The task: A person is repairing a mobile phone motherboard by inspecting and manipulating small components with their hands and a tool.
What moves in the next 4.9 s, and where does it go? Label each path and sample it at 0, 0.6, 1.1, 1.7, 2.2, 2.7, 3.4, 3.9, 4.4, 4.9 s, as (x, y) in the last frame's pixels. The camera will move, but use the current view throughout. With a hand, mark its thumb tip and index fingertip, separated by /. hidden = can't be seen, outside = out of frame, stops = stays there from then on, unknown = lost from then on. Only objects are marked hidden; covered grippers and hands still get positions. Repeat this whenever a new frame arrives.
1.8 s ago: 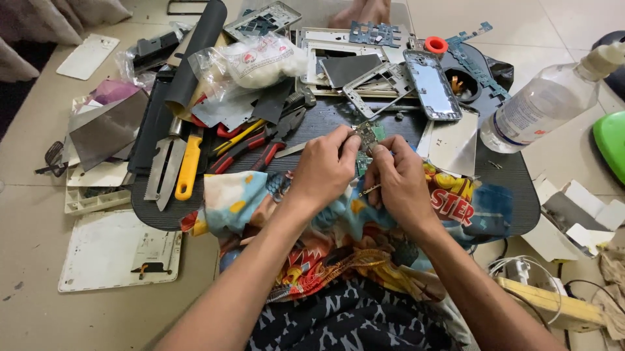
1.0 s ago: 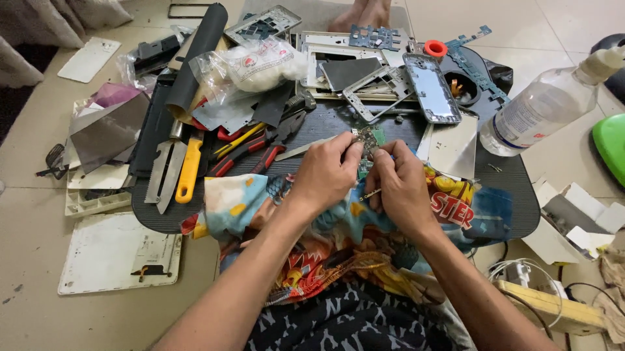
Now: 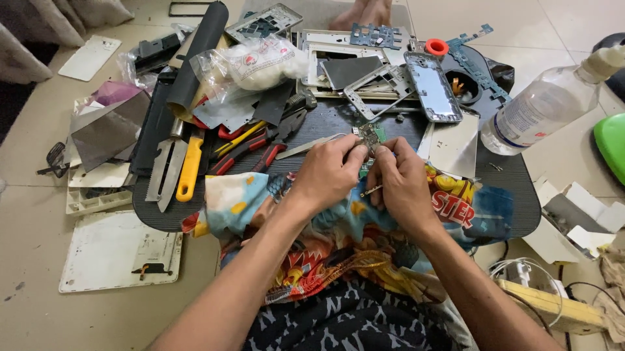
left hand: (366, 148)/(360, 160) (361, 139)/(361, 151) (357, 136)/(358, 147) (359, 138)/(358, 146) (362, 141)/(357, 152) (358, 139)/(358, 150) stops

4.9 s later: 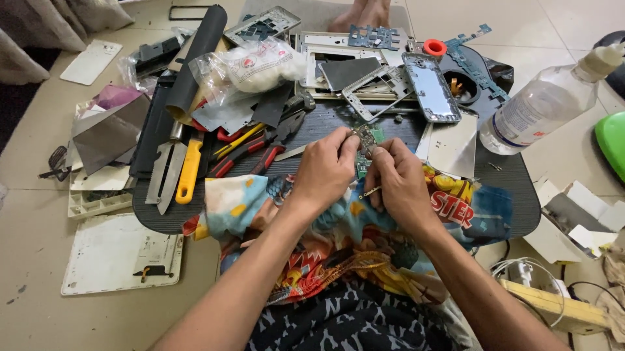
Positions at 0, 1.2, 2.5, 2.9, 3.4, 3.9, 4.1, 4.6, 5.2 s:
left hand: (355, 139)/(358, 150) (357, 140)/(355, 165) (355, 140)/(357, 149) (353, 135)/(357, 149) (350, 135)/(354, 138) (358, 139)/(352, 148) stops
right hand: (379, 150)/(369, 158) (381, 150)/(370, 155) (377, 149)/(368, 155) (381, 145)/(370, 151) (381, 144)/(371, 145) (372, 151)/(365, 147) stops

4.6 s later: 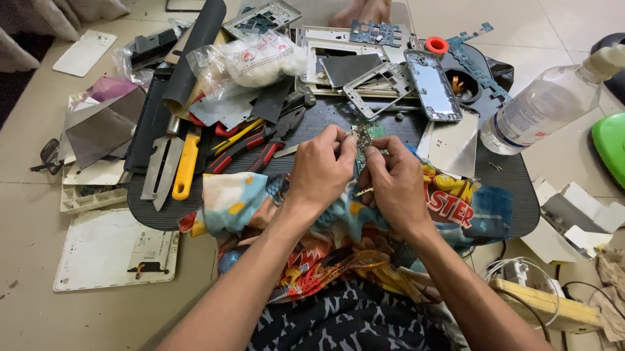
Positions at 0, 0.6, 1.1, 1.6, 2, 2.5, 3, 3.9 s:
small dark phone motherboard: (363, 139) (363, 139) (360, 150) (359, 165) stops
thin dark precision tool: hidden hidden (323, 180) (319, 165) (316, 164) (346, 164) hidden hidden
left hand: (354, 140)/(350, 150) (356, 141)/(352, 150) (326, 122)/(324, 132) (336, 160)/(318, 155) (322, 174)/(314, 174) (342, 169)/(342, 168) stops
right hand: (373, 150)/(366, 147) (371, 150)/(364, 148) (358, 163)/(368, 148) (353, 172)/(356, 157) (357, 169)/(360, 159) stops

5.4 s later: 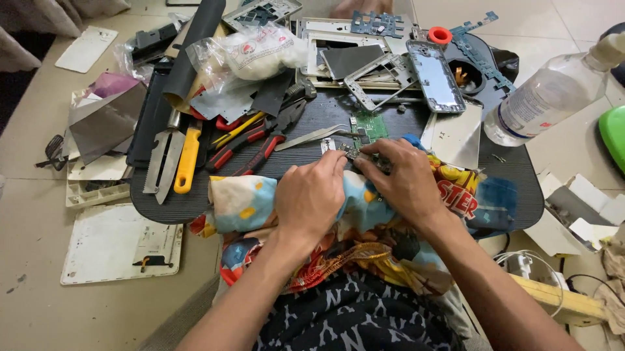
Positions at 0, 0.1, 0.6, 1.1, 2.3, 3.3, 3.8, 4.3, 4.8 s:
small dark phone motherboard: (357, 155) (357, 155) (356, 154) (356, 153) (356, 153) (375, 138) (365, 122) (357, 137) (364, 144)
left hand: (341, 160)/(341, 157) (343, 161)/(342, 159) (344, 161)/(344, 157) (348, 162)/(345, 159) (349, 161)/(347, 163) (327, 138)/(330, 133) (339, 136)/(325, 118) (330, 142)/(332, 137) (335, 142)/(332, 138)
right hand: (359, 161)/(361, 151) (359, 161)/(361, 150) (359, 159)/(361, 149) (358, 158)/(361, 147) (358, 161)/(360, 150) (380, 146)/(375, 124) (384, 137)/(386, 123) (380, 144)/(378, 139) (378, 153)/(390, 132)

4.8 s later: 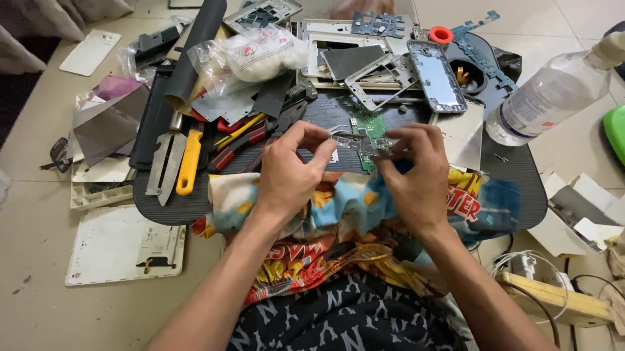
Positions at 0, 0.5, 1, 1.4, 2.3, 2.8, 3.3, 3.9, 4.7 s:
small silver metal shield plate: (334, 156) (334, 156) (334, 156) (334, 156) (334, 156) (334, 156) (335, 143) (335, 144) (329, 151)
curved metal tweezers: (336, 130) (336, 130) (336, 130) (336, 130) (336, 130) (336, 130) (329, 118) (329, 117) (314, 123)
left hand: (334, 144)/(331, 139) (336, 155)/(334, 147) (334, 155)/(333, 149) (335, 154)/(332, 150) (333, 153)/(332, 147) (348, 161)/(326, 147) (330, 156)/(320, 139) (325, 156)/(324, 142) (326, 169)/(320, 141)
right hand: (378, 154)/(389, 133) (361, 157)/(368, 140) (358, 161)/(362, 145) (363, 156)/(363, 142) (361, 158)/(364, 142) (372, 147)/(382, 139) (372, 150)/(379, 140) stops

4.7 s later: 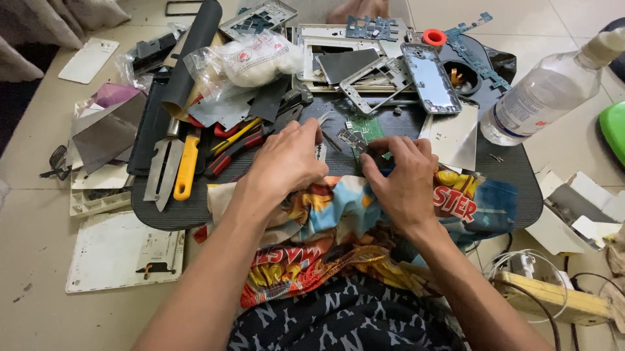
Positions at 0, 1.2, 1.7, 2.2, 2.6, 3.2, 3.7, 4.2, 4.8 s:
small dark phone motherboard: (357, 143) (352, 146) (354, 145) (340, 149) (346, 160) (354, 167) stops
left hand: (322, 171)/(316, 143) (342, 150)/(342, 153) (346, 152)/(343, 157) (330, 137)/(333, 138) (343, 148)/(345, 152) (340, 154)/(344, 154) (340, 155)/(346, 157) stops
right hand: (365, 155)/(371, 143) (353, 159)/(362, 145) (354, 157)/(363, 145) (345, 158)/(349, 147) (354, 134)/(352, 155) (365, 136)/(362, 154) stops

